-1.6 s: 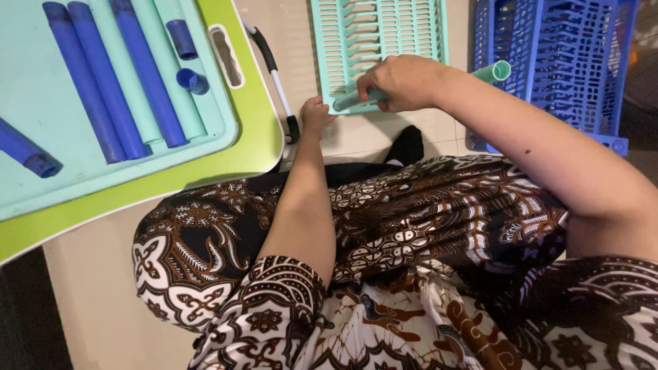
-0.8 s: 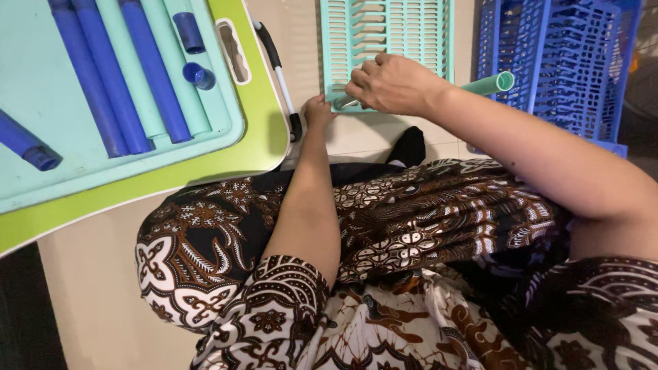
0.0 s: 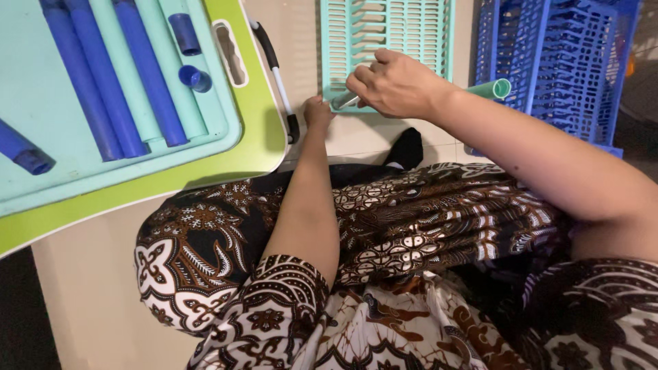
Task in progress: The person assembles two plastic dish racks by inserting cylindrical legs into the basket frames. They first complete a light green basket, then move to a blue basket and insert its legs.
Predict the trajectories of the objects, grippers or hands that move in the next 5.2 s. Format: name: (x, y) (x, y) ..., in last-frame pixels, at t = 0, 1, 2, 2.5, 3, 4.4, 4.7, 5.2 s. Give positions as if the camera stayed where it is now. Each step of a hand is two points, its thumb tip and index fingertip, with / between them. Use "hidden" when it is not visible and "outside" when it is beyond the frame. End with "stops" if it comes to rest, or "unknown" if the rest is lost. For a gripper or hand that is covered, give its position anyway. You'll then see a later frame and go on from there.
right hand: (361, 96)/(364, 80) (360, 106)/(354, 76) (370, 99)/(364, 76) (370, 108)/(362, 82) (366, 115)/(350, 84) (367, 110)/(354, 86) (357, 116)/(366, 80) (347, 105)/(371, 81)

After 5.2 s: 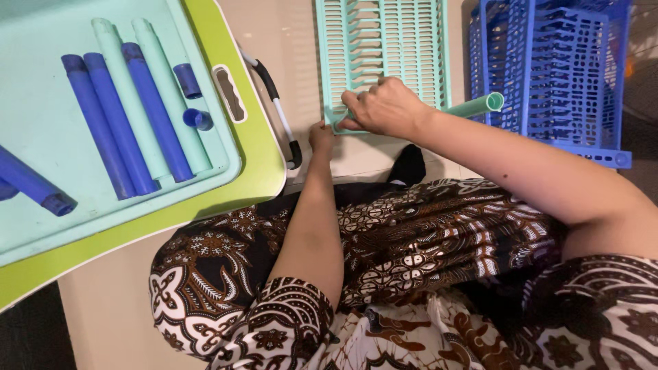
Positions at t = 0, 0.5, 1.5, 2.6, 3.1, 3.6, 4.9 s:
light green dish rack basket: (382, 53) (382, 54) (385, 46) (387, 35) (368, 35) (343, 35) (336, 32)
light green tube leg: (342, 121) (343, 120) (370, 116) (395, 113) (399, 116) (436, 96) outside
left hand: (329, 125)/(327, 120) (328, 122)/(326, 118) (346, 130)/(349, 133) (350, 104)/(360, 95) (362, 112)/(363, 109) (380, 121)/(384, 108) (352, 103)/(351, 98)
right hand: (340, 126)/(362, 102) (354, 122)/(351, 101) (377, 111)/(402, 97) (422, 107)/(419, 105) (422, 98)/(424, 103) (461, 75)/(456, 74) (446, 86)/(442, 79)

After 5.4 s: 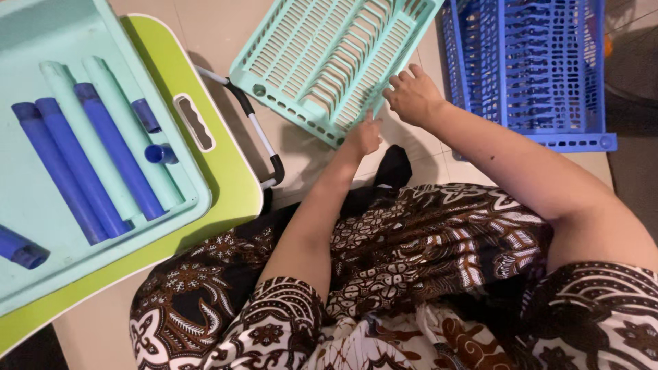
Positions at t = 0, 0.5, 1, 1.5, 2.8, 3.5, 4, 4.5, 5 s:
light green dish rack basket: (337, 49) (332, 48) (339, 55) (339, 55) (327, 67) (327, 63) (344, 61) (341, 66) (347, 73)
light green tube leg: (133, 132) (133, 132) (133, 132) (133, 132) (133, 132) (110, 120) (317, 57) (363, 115) (352, 128)
left hand: (378, 140)/(380, 114) (321, 122)/(320, 123) (375, 127)/(385, 115) (361, 136)/(355, 111) (317, 143)/(310, 131) (325, 150)/(319, 127) (326, 153)/(324, 129) (332, 145)/(325, 126) (335, 142)/(333, 124)
right hand: (395, 109)/(392, 95) (402, 113)/(401, 100) (399, 122)/(396, 110) (398, 128)/(397, 111) (168, 192)/(162, 182) (137, 167)/(135, 150) (354, 74)/(349, 52) (374, 117)/(374, 102) (368, 130)/(363, 113)

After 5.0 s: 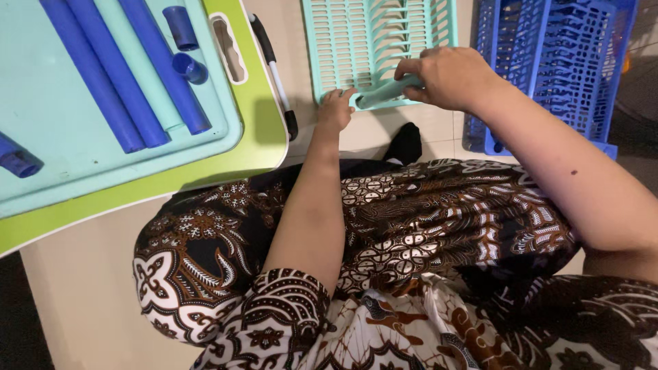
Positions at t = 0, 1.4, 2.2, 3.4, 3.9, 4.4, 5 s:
light green tube leg: (387, 91) (370, 95) (377, 92) (377, 80) stops
right hand: (407, 95)/(404, 75) (383, 91)/(395, 75) (400, 83)/(400, 70) (396, 84)/(395, 55) (383, 71)/(401, 51) (393, 72)/(398, 49) (393, 77)/(392, 52)

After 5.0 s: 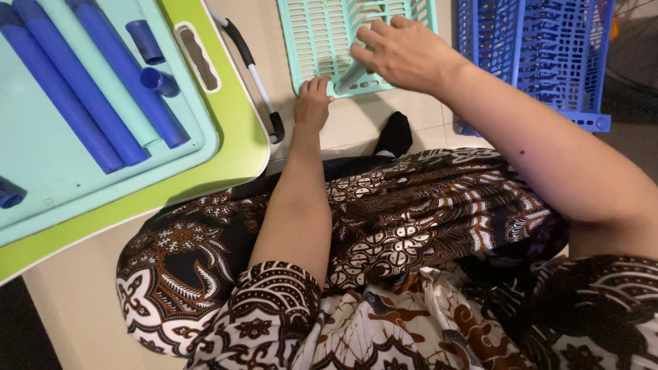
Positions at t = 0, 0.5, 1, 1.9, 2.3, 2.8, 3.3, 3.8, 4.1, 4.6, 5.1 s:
light green dish rack basket: (358, 29) (358, 25) (359, 31) (356, 22) (358, 25) (347, 18) (351, 20) (331, 19) (322, 21) (322, 12) (342, 17)
light green tube leg: (352, 75) (352, 76) (351, 77) (351, 71) (351, 70) (339, 67) (314, 52) stops
light green tube leg: (100, 70) (100, 70) (100, 70) (100, 70) (100, 70) (100, 70) (100, 70) (100, 70) (90, 81) (57, 64) (298, 67)
left hand: (333, 99)/(329, 77) (333, 97)/(329, 77) (332, 98)/(329, 78) (329, 96)/(325, 75) (330, 98)/(326, 76) (323, 98)/(319, 77) (314, 93)/(309, 89) (331, 110)/(326, 87) (341, 91)/(329, 71) (317, 79)/(302, 61) (305, 67)/(287, 56)
right hand: (370, 71)/(366, 45) (353, 65)/(371, 35) (358, 73)/(375, 47) (354, 71)/(376, 34) (355, 66)/(369, 39) (345, 62)/(364, 22) (266, 137)/(257, 120) (147, 156)/(113, 118) (142, 133)/(113, 123) (110, 93)/(93, 53) unknown

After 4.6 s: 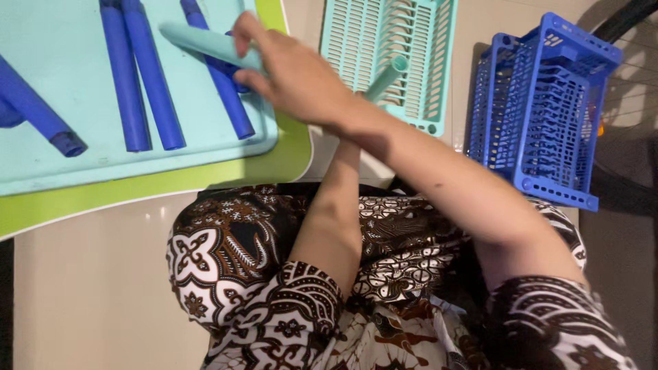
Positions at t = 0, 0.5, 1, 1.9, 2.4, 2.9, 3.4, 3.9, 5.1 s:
light green dish rack basket: (389, 53) (405, 61) (412, 68) (403, 67) (394, 62) (391, 58) (389, 54) (391, 59) (394, 52)
light green tube leg: (211, 44) (385, 92) (491, 120) (478, 129) (471, 121) (481, 112) (476, 112) (476, 115) (477, 118)
left hand: (368, 108)/(360, 90) (360, 96)/(348, 82) (403, 123)/(403, 108) (397, 130)/(386, 105) (395, 130)/(383, 107) (395, 127)/(383, 105) (395, 127)/(383, 105) (393, 129)/(381, 107) (394, 133)/(382, 110)

